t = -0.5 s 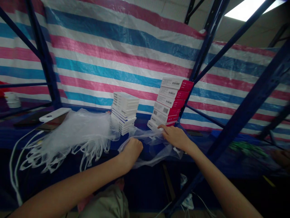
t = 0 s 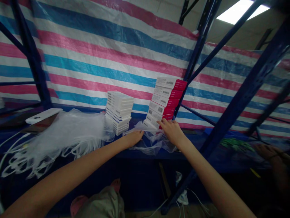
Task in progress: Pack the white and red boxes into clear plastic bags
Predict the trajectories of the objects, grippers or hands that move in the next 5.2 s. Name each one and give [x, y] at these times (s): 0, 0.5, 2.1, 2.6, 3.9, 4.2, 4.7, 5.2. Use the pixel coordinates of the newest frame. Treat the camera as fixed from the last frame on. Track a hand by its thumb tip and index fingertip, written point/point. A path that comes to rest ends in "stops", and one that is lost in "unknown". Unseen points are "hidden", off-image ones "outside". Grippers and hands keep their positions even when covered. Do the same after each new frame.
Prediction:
clear plastic bag: [152, 140] [148, 139] [146, 138] [147, 139] [147, 139] [146, 140] [130, 132] [136, 139]
white and red box: [171, 84] [171, 84] [171, 84] [171, 84] hidden [169, 83] [144, 142] [148, 135]
left hand: [142, 139]/[145, 134] [140, 132]/[140, 134] [132, 137]/[136, 135] [137, 144]/[139, 137] [133, 130]/[128, 120] [124, 131]/[123, 130] [129, 124]/[126, 129] [129, 125]/[126, 131]
right hand: [166, 127]/[159, 122] [146, 138]/[143, 136] [150, 148]/[144, 136] [148, 150]/[140, 135] unknown

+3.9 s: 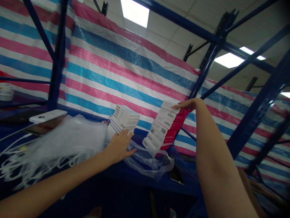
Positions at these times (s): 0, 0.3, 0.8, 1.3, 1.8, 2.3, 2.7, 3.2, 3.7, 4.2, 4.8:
clear plastic bag: [150, 161] [147, 162] [132, 150] [138, 160] [142, 164] [142, 154] [142, 162] [144, 160] [145, 154] [142, 155] [142, 154]
white and red box: hidden [176, 108] [151, 167] [152, 158] [143, 152] [141, 149] [141, 155] [143, 157] stops
left hand: [136, 149]/[132, 137] [126, 148]/[124, 146] [133, 142]/[128, 146] [133, 142]/[129, 148] [137, 155]/[136, 150] [146, 169]/[147, 166] [133, 146]/[132, 138] [126, 139]/[129, 135] [137, 137]/[138, 137] [151, 141]/[151, 141] [145, 146]/[143, 149]

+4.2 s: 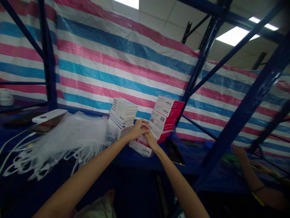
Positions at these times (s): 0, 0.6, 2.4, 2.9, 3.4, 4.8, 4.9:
clear plastic bag: [142, 143] [142, 142] [144, 140] [143, 141] [140, 140] [137, 128] [137, 126]
white and red box: [141, 145] [141, 145] [141, 145] [141, 146] [137, 146] [136, 132] [136, 131]
left hand: [150, 129]/[150, 129] [144, 135]/[143, 137] [137, 135]/[139, 125] [139, 142]/[138, 144] [134, 138]/[133, 142] [130, 133]/[132, 133] [130, 133]/[132, 134]
right hand: [143, 129]/[139, 126] [149, 128]/[146, 126] unknown

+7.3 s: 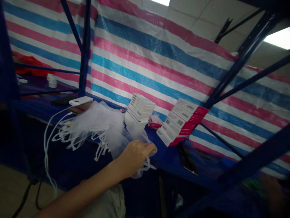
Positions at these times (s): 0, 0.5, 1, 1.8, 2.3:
clear plastic bag: [131, 148] [147, 145] [153, 137] [153, 145] [157, 144]
left hand: [149, 151]/[153, 153] [161, 130]/[162, 133] [165, 122]/[166, 126] [163, 167]/[167, 164] [148, 147]/[148, 145]

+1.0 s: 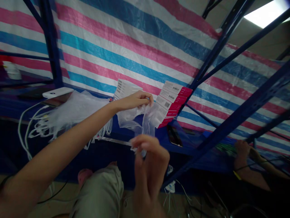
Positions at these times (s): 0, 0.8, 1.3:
clear plastic bag: [138, 118] [141, 127] [145, 125]
left hand: [149, 103]/[151, 107] [150, 143]/[154, 141] [135, 129]/[136, 128]
right hand: [137, 145]/[147, 126] [163, 130]/[155, 123] [167, 136]/[156, 126]

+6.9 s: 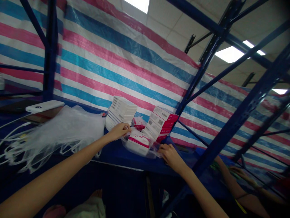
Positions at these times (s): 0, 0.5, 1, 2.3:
clear plastic bag: [140, 147] [141, 139] [141, 141] [139, 141]
left hand: [132, 129]/[130, 133] [143, 130]/[142, 130] [149, 141]/[149, 128] [136, 131]/[137, 134]
right hand: [161, 153]/[158, 154] [155, 137]/[153, 129] [149, 131]/[147, 127] [151, 142]/[147, 141]

